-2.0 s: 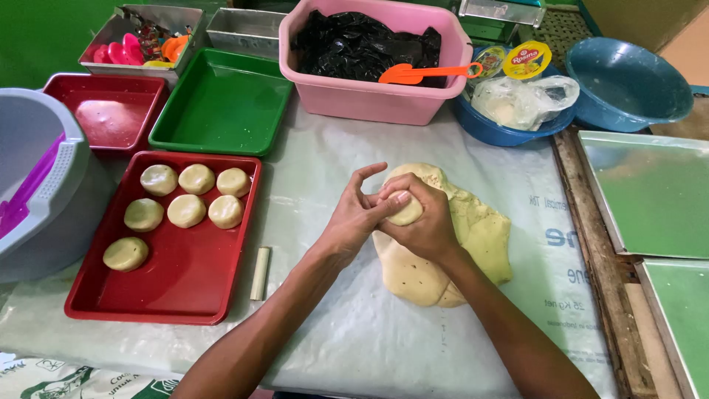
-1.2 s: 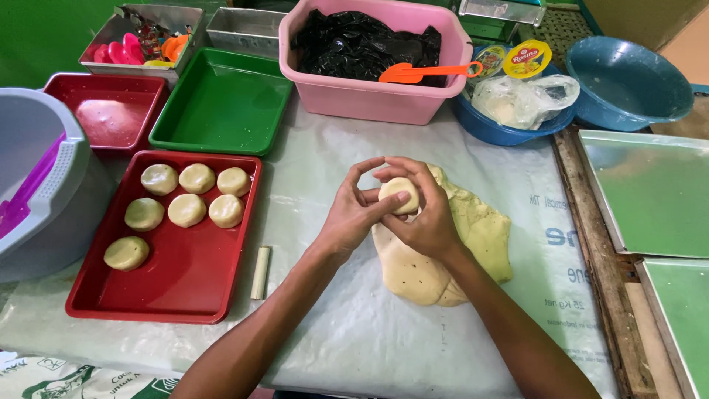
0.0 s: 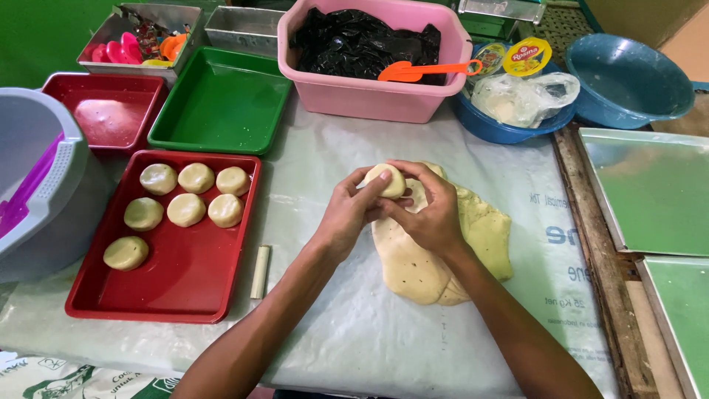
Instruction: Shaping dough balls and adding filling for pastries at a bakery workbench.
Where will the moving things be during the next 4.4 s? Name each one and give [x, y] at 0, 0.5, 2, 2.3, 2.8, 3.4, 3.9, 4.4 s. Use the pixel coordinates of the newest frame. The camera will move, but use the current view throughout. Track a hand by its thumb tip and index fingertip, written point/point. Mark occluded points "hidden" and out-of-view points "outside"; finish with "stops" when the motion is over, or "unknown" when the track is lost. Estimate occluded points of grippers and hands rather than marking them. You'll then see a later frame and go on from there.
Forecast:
round dough ball: [385, 182] [390, 193] [398, 194] [395, 194] [403, 204] [404, 207] [399, 207] [400, 198]
left hand: [390, 171]/[392, 167] [398, 190]/[381, 159] [399, 174]/[411, 197] [402, 186]/[406, 205] [410, 197]/[407, 200] [407, 205]/[385, 168] [402, 194]/[384, 162] [407, 201]/[389, 165]
right hand: [373, 201]/[389, 161] [372, 211]/[372, 174] [373, 215]/[388, 162] [373, 213]/[384, 177] [374, 210]/[377, 197] [374, 218]/[378, 199] [372, 218]/[373, 195] [377, 210]/[380, 182]

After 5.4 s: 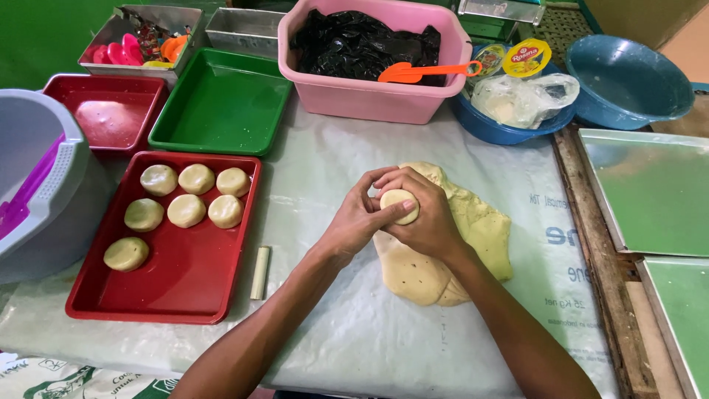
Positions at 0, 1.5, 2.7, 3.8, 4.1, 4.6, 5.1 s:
round dough ball: [399, 206] [394, 190] [390, 195] [390, 193] [390, 190] [394, 192] [397, 207]
left hand: [408, 204]/[395, 171] [389, 174]/[402, 176] [387, 173]/[404, 195] [397, 179]/[404, 193] [398, 180]/[402, 186] [411, 196]/[402, 194] [408, 208]/[408, 212]
right hand: [371, 215]/[378, 197] [379, 211]/[388, 162] [381, 210]/[386, 176] [380, 212]/[385, 173] [382, 209]/[385, 170] [388, 202]/[386, 172] [376, 226]/[376, 174]

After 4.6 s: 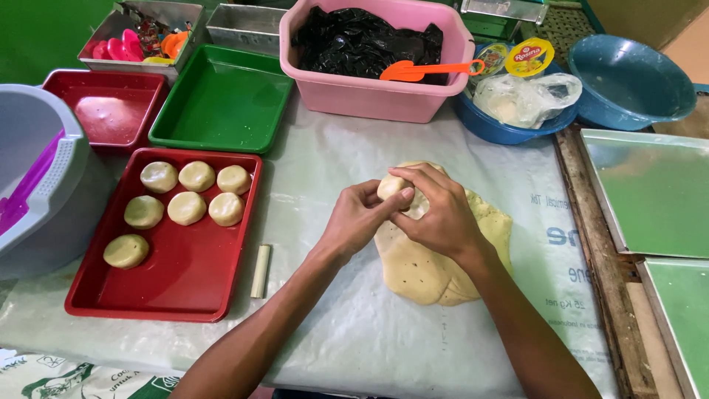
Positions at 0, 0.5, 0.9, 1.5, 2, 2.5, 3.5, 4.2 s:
round dough ball: [394, 191] [397, 206] [404, 210] [389, 206] [395, 195] [340, 147] [147, 256] [146, 259]
left hand: [412, 195]/[403, 193] [409, 207]/[409, 212] [409, 201]/[408, 190] [404, 214]/[377, 171] [408, 203]/[368, 161] [385, 215]/[366, 184] [392, 222]/[384, 201] [404, 230]/[393, 205]
right hand: [389, 201]/[387, 171] [377, 225]/[376, 173] [377, 218]/[383, 201] [387, 221]/[375, 194] [398, 201]/[389, 182] [341, 186]/[327, 118] [163, 269]/[144, 246] [197, 266]/[167, 264]

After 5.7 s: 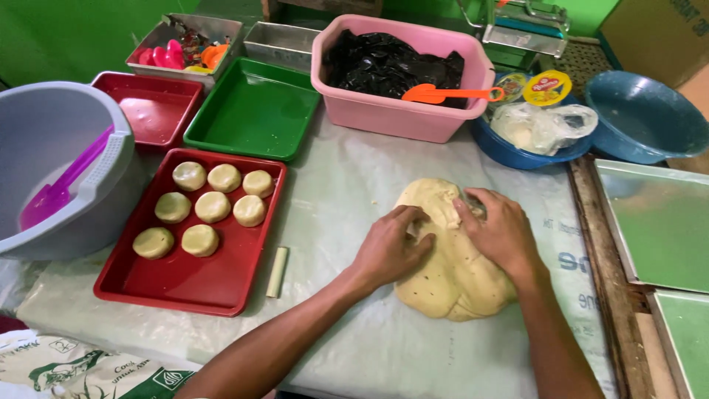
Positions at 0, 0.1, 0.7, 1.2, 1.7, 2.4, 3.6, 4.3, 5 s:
torn dough piece: hidden hidden hidden hidden hidden [473, 195] [476, 209] [414, 219] [411, 216]
left hand: [430, 241]/[425, 220] [430, 237]/[429, 221] [432, 196]/[434, 187] [440, 221]/[426, 179] [458, 232]/[434, 179] [457, 235]/[438, 185] [426, 204]/[431, 183] [430, 201]/[443, 196] [432, 197]/[434, 204]
right hand: [457, 204]/[465, 195] [457, 205]/[462, 200] [447, 209]/[454, 193] [436, 199]/[445, 183] [436, 188]/[451, 191] [460, 176]/[469, 202] [504, 182]/[479, 193] [410, 230]/[421, 217] [449, 219]/[449, 199]

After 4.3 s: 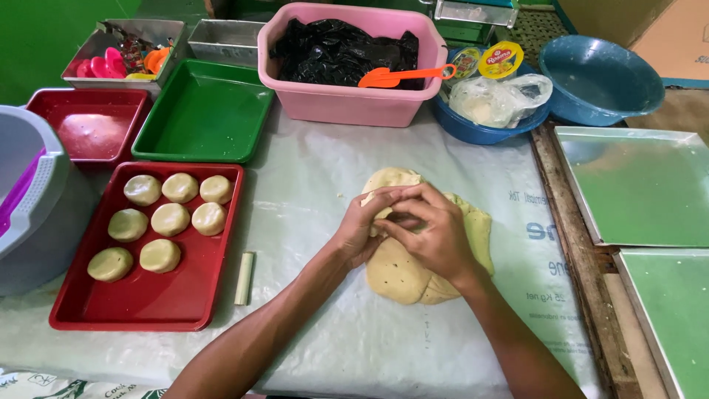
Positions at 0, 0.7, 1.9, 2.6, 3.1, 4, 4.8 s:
left hand: [395, 193]/[410, 187] [399, 189]/[403, 196] [403, 192]/[403, 203] [404, 194]/[406, 202] [386, 175]/[407, 193] [398, 187]/[411, 196] [361, 169]/[367, 215]
right hand: [375, 225]/[387, 210] [416, 211]/[417, 189] [443, 209]/[436, 203] [458, 207]/[447, 202] [414, 214]/[404, 191] [417, 204]/[414, 188] [405, 204]/[402, 190]

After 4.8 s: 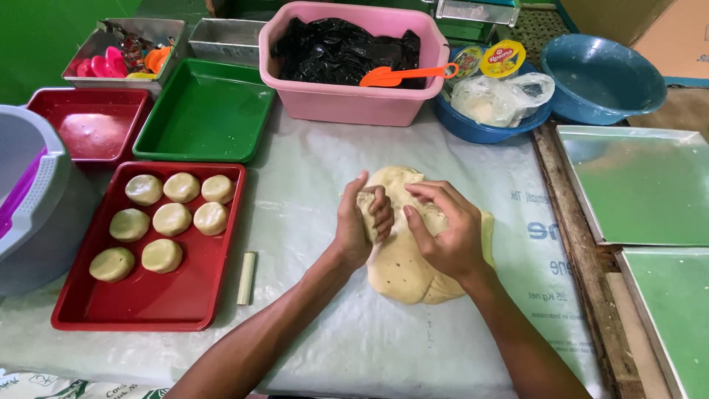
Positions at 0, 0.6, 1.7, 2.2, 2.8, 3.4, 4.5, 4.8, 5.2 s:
torn dough piece: [368, 212] [389, 220] [386, 219] [378, 209] [381, 215] [388, 221] [389, 226] [391, 224] [390, 218]
left hand: [362, 168]/[368, 213] [346, 170]/[417, 177] [393, 195]/[408, 175] [408, 196]/[401, 212] [415, 199]/[399, 234] [398, 225]/[396, 231] [402, 209]/[400, 237] [401, 211]/[401, 233] [408, 220]/[402, 236]
right hand: [406, 203]/[403, 188] [384, 217]/[383, 204] [376, 229]/[380, 182] [406, 220]/[410, 175] [412, 215]/[404, 194] [393, 224]/[388, 214] [438, 193]/[436, 183] [419, 200]/[418, 191] [424, 200]/[420, 193]

